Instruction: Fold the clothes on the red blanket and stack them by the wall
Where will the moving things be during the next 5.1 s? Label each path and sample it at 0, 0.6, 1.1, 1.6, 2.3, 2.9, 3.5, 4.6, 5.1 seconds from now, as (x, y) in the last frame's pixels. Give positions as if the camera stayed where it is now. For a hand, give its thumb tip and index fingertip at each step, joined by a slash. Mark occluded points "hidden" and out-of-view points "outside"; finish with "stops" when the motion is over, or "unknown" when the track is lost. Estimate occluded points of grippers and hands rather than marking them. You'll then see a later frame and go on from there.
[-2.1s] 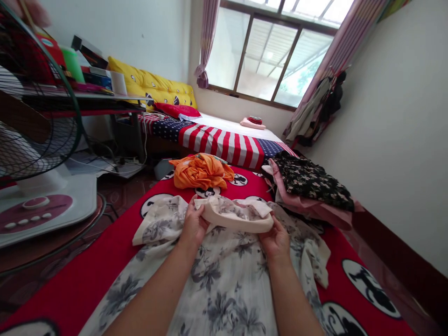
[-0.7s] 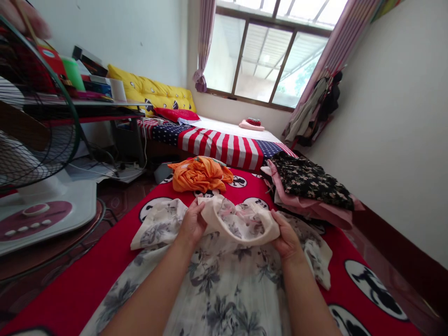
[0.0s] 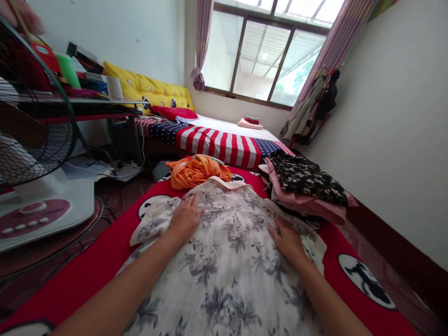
white floral shirt: (224, 259) (220, 259) (230, 269) (217, 283) (212, 277) (211, 287) outside (199, 323) (205, 318)
left hand: (206, 210)/(206, 199) (181, 176)/(183, 177) (214, 228)/(215, 215) (189, 259)/(194, 238) (152, 215)/(159, 205) (126, 184)/(116, 187) (177, 247)/(180, 223) outside outside
right hand: (268, 226)/(269, 218) (261, 238)/(258, 227) (311, 245)/(315, 237) (281, 275)/(271, 256) (260, 275)/(255, 264) (261, 276)/(254, 265) (262, 274)/(255, 265) (208, 215)/(218, 209) (219, 211)/(216, 208)

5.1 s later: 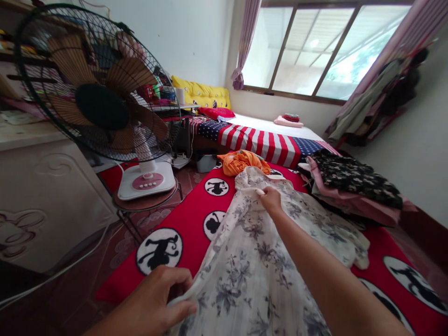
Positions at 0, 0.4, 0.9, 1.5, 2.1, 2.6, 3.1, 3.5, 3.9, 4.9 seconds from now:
white floral shirt: (259, 254) (279, 254) (280, 252) (283, 242) (286, 247) (288, 261) (284, 257) (286, 259) (290, 259) (279, 262)
left hand: (194, 307)/(183, 307) outside/(253, 331) (300, 333)/outside (272, 255)/(271, 234) (275, 253)/(275, 233) (272, 251)/(275, 234) (280, 235)/(284, 229) (287, 215)/(285, 213) (289, 223)/(292, 221) (282, 209)/(271, 198)
right hand: (263, 195)/(260, 193) (284, 184)/(282, 182) (306, 203)/(304, 195) (249, 180)/(252, 177) (255, 194)/(259, 183) (341, 231)/(346, 227) (340, 239)/(349, 243) (340, 240)/(352, 242) unknown

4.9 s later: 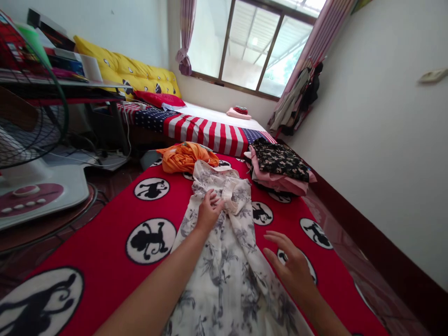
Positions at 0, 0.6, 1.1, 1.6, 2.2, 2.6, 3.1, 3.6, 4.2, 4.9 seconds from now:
white floral shirt: (224, 254) (221, 262) (212, 250) (213, 248) (216, 239) (214, 240) (212, 259) (212, 259) (212, 259) (205, 282)
left hand: (224, 200)/(215, 190) (226, 192)/(225, 191) (210, 187)/(208, 181) (220, 215)/(220, 212) (213, 215)/(218, 213) (213, 211)/(213, 210) (212, 211)/(213, 210) (209, 212)/(214, 201) (234, 260)/(251, 263) (226, 245)/(235, 250)
right hand: (266, 249)/(263, 238) outside/(272, 316) unknown

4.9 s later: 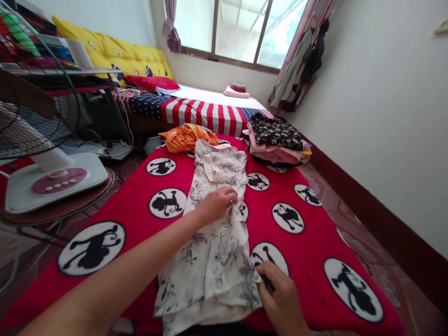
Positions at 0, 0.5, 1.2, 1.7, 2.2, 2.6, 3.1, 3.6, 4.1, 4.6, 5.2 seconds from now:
white floral shirt: (214, 231) (217, 226) (215, 217) (216, 231) (219, 188) (219, 189) (220, 188) stops
left hand: (228, 203)/(236, 205) (206, 200)/(219, 198) (196, 239)/(214, 228) (188, 286)/(214, 280) (211, 168)/(210, 173) (208, 171)/(207, 177) (201, 196)/(195, 187) (196, 209)/(199, 203) (190, 204)/(193, 203) (188, 202)/(189, 197) (198, 184)/(194, 180)
right hand: (260, 277)/(256, 280) (271, 301)/(267, 310) (232, 236)/(217, 238) (229, 270)/(219, 277) unknown

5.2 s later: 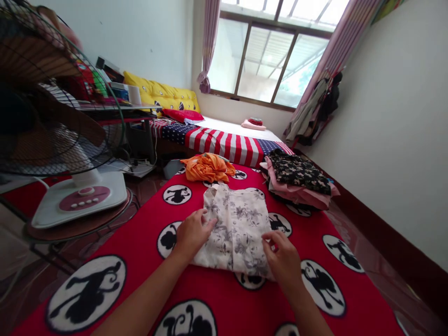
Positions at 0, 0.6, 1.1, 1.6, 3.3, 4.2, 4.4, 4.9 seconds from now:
white floral shirt: (237, 229) (234, 233) (232, 229) (232, 231) (248, 260) (261, 275) stops
left hand: (213, 223)/(208, 217) (211, 221)/(207, 221) (203, 215)/(202, 219) (202, 215)/(201, 214) (182, 205)/(185, 205) (205, 265)/(200, 274) (214, 264)/(201, 271) (220, 269)/(216, 253)
right hand: (267, 242)/(263, 241) (231, 200)/(229, 191) (233, 194)/(232, 189) (241, 215)/(239, 205) (282, 242)/(276, 242) (237, 292)/(231, 280) (223, 300)/(222, 273) (221, 306)/(214, 284)

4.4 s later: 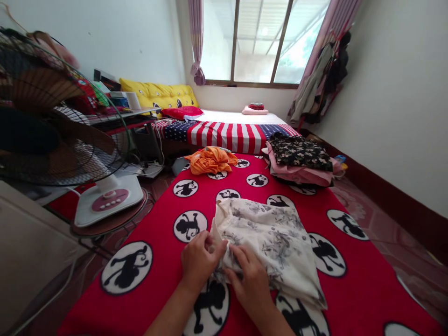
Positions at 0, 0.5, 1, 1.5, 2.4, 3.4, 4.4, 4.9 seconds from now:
left hand: (222, 240)/(211, 247) (227, 244)/(223, 232) (222, 245)/(228, 242) (215, 239)/(218, 234) (232, 220)/(234, 211) (235, 199)/(241, 195) (207, 226)/(206, 225) (228, 233)/(220, 236)
right hand: (232, 267)/(229, 246) (231, 271)/(223, 255) (234, 245)/(227, 234) (229, 246)/(226, 228) (233, 241)/(228, 226) (301, 226)/(305, 221) (286, 218)/(291, 210) unknown

